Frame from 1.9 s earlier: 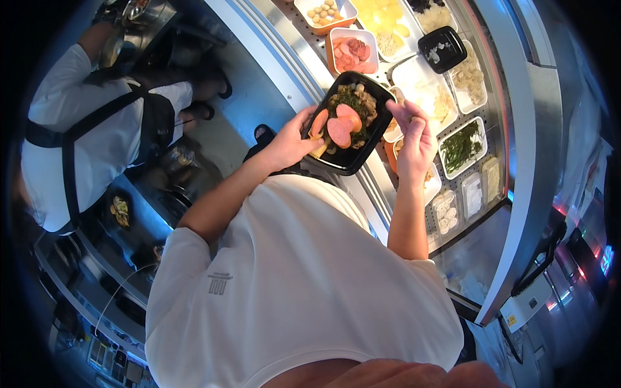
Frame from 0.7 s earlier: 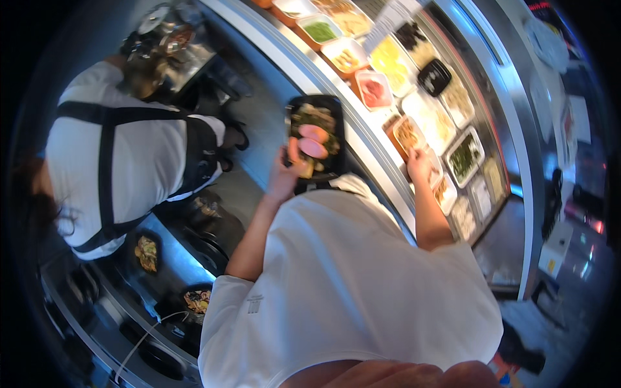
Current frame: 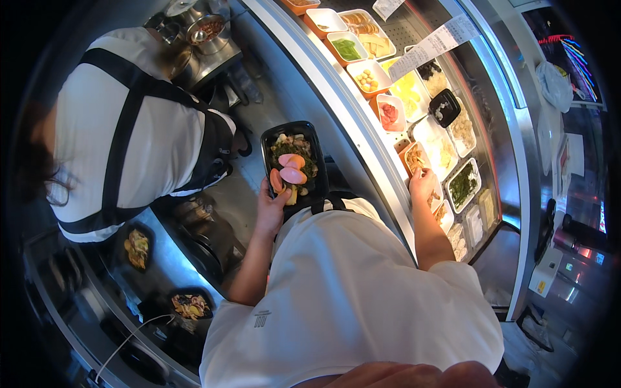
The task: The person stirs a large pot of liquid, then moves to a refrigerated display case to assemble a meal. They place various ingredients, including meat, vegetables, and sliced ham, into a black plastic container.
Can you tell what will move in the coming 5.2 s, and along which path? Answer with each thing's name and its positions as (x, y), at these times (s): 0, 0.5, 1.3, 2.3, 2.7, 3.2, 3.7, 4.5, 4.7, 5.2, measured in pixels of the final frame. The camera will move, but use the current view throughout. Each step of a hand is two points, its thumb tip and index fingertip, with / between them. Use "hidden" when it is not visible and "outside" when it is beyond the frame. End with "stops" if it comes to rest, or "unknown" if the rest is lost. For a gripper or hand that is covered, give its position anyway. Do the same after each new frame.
black plastic food container: (294, 165) (285, 173) (286, 165) (312, 159) (369, 182) (439, 187) (447, 189) (456, 197) (454, 198) (424, 195)
bunch of long green vegetable strips: hidden hidden hidden hidden (463, 188) (460, 184) (499, 201) (458, 190) (459, 191) (431, 188)
left hand: (289, 191)/(278, 171) (279, 195)/(269, 178) (279, 188)/(270, 169) (304, 184)/(296, 162) (365, 205)/(354, 182) (430, 203)/(420, 183) (438, 199)/(431, 181) (442, 208)/(440, 187) (441, 210)/(440, 189) (409, 218)/(403, 192)
right hand: (417, 168)/(422, 170) (414, 158)/(418, 162) (412, 158)/(415, 163) (408, 157)/(413, 160) (449, 187)/(458, 187) (459, 187)/(462, 187) (505, 203)/(504, 201) (471, 198)/(473, 189) (482, 191)/(485, 191) (453, 197)/(457, 192)

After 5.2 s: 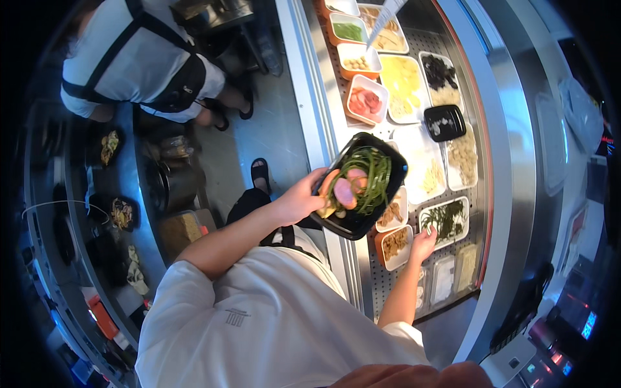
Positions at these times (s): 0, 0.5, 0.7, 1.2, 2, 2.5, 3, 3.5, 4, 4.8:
black plastic food container: (361, 185) (266, 159) (245, 143) (230, 115) (219, 122) (224, 128) (222, 130) (226, 128) (244, 128) (305, 231)
bunch of long green vegetable strips: (370, 177) (269, 146) (248, 127) (233, 102) (223, 109) (227, 114) (225, 115) (231, 114) (254, 121) (321, 229)
left hand: (327, 203)/(336, 173) (243, 182)/(246, 155) (224, 165)/(227, 140) (209, 137)/(214, 116) (200, 143)/(206, 123) (204, 149)/(209, 127) (204, 149)/(209, 129) (206, 148)/(212, 127) (220, 145)/(231, 121) (286, 256)/(291, 227)
right hand: (425, 230)/(432, 227) (385, 175)/(399, 172) (364, 145)/(376, 143) (373, 145)/(379, 153) (372, 145)/(375, 154) (370, 144)/(370, 154) (372, 146)/(371, 155) (372, 145)/(372, 153) (297, 167)/(307, 166) (384, 223)/(394, 214)

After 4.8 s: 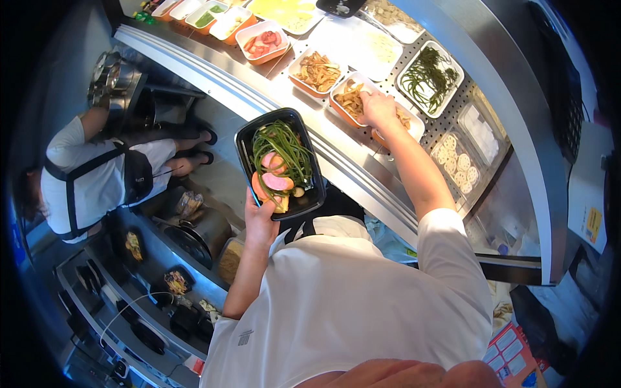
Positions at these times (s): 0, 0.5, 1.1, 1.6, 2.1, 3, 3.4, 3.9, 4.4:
black plastic food container: (279, 164) (283, 166) (291, 148) (290, 157) (297, 151) (394, 165) (406, 158) (427, 138) (442, 135)
bunch of long green vegetable strips: (282, 148) (284, 150) (294, 132) (292, 141) (301, 134) (394, 143) (413, 148) (428, 130) (445, 128)
handful of brown meat slices: hidden hidden hidden (359, 95) (341, 96) (401, 155) (414, 145) (435, 125) (450, 121)
left hand: (279, 197)/(267, 170) (281, 198)/(268, 173) (287, 178)/(274, 154) (286, 189)/(271, 163) (293, 179)/(281, 155) (373, 186)/(370, 156) (386, 178)/(384, 149) (413, 153)/(409, 128) (428, 148)/(422, 126)
right hand: (366, 113)/(368, 99) (370, 99)/(375, 95) (361, 100)/(367, 99) (357, 96)/(355, 89) (338, 101)/(341, 100) (409, 163)/(418, 149) (484, 151)/(489, 146) (486, 154)/(493, 133) (488, 150)/(490, 146)

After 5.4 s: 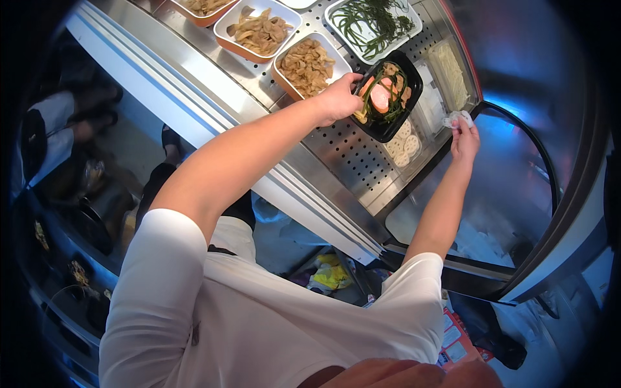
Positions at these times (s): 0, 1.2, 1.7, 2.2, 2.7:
black plastic food container: (385, 96) (393, 87) (386, 80) (385, 82) (238, 84)
handful of brown meat slices: (398, 82) (407, 69) (399, 61) hidden hidden
bunch of white translucent noodles: (458, 119) (399, 77) (395, 67) (392, 69) (240, 44)
small pinch of white noodles: hidden (443, 122) (449, 119) (459, 116) (188, 106)
left hand: (363, 106)/(362, 79) (366, 99)/(366, 70) (363, 96)/(361, 66) (357, 101)/(355, 70) (204, 140)/(200, 82)
right hand: (460, 118)/(463, 114) (446, 121)/(449, 117) (452, 118)/(453, 118) (462, 117)/(464, 116) (227, 94)/(211, 61)

